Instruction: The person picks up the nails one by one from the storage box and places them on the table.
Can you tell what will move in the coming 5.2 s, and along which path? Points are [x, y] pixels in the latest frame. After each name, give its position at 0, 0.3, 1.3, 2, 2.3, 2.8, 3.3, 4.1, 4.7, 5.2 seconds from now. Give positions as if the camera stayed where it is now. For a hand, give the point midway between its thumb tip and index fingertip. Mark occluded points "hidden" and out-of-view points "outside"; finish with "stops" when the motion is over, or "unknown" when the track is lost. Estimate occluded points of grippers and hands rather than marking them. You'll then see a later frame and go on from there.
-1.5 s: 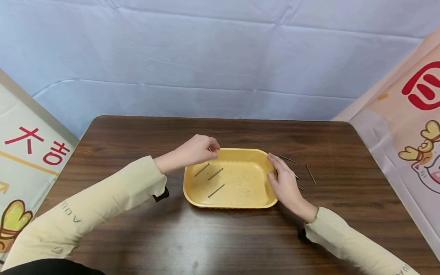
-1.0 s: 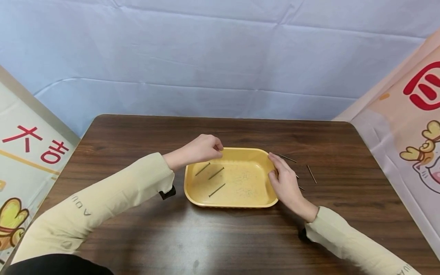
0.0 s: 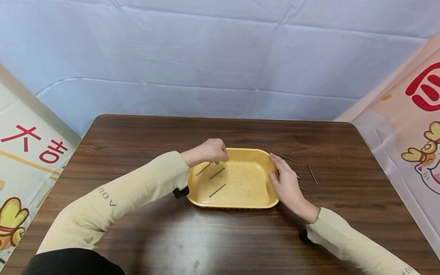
left hand: [232, 161] [228, 160] [226, 163] [224, 164] [226, 165] [228, 167] [230, 168] [228, 169] [231, 165] [231, 161]

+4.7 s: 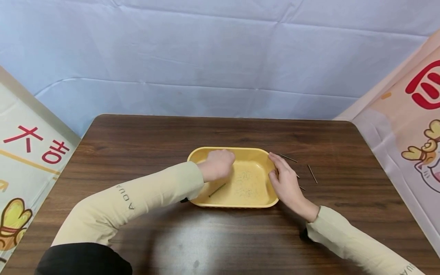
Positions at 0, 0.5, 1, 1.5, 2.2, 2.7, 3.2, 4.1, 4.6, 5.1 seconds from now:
left hand: [231, 165] [231, 161] [230, 161] [228, 158] [227, 152] [218, 147] [209, 138] [191, 130] [184, 128] [178, 129]

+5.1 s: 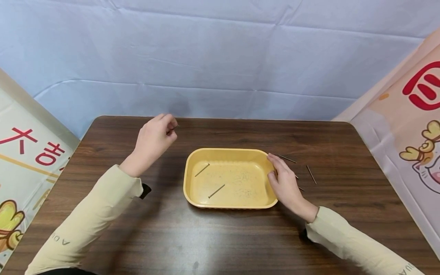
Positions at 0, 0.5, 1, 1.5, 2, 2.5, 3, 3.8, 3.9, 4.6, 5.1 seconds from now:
dark metal nail: [169, 132] [166, 132] [163, 135] [163, 143] [164, 152] [165, 157] stops
left hand: [177, 130] [173, 132] [171, 137] [171, 144] [171, 150] [170, 154] [169, 154] [178, 145] [179, 146] [196, 147] [202, 152]

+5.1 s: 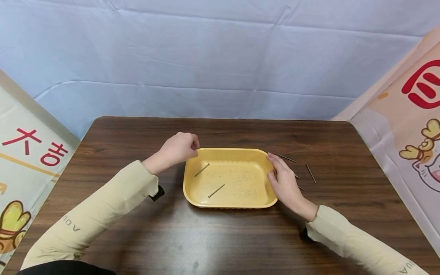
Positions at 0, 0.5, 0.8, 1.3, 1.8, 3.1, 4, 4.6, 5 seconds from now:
left hand: [202, 151] [209, 159] [213, 161] [216, 162] [222, 165] [230, 170] [230, 178] [229, 181] [230, 182]

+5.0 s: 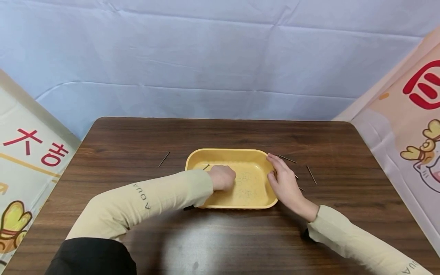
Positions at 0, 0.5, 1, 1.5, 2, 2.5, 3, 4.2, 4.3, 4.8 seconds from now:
left hand: [230, 183] [229, 184] [229, 180] [228, 175] [228, 171] [228, 165] [229, 158] [222, 147] [221, 146] [216, 145]

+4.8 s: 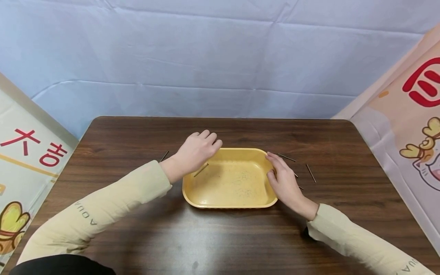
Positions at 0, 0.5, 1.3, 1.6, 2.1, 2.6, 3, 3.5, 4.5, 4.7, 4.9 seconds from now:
dark metal nail: hidden hidden hidden hidden [172, 147] [164, 151] [158, 156] [159, 160] [159, 179] stops
left hand: [214, 144] [205, 141] [187, 144] [181, 146] [172, 147] [167, 152] [166, 157] [165, 160] [167, 174] stops

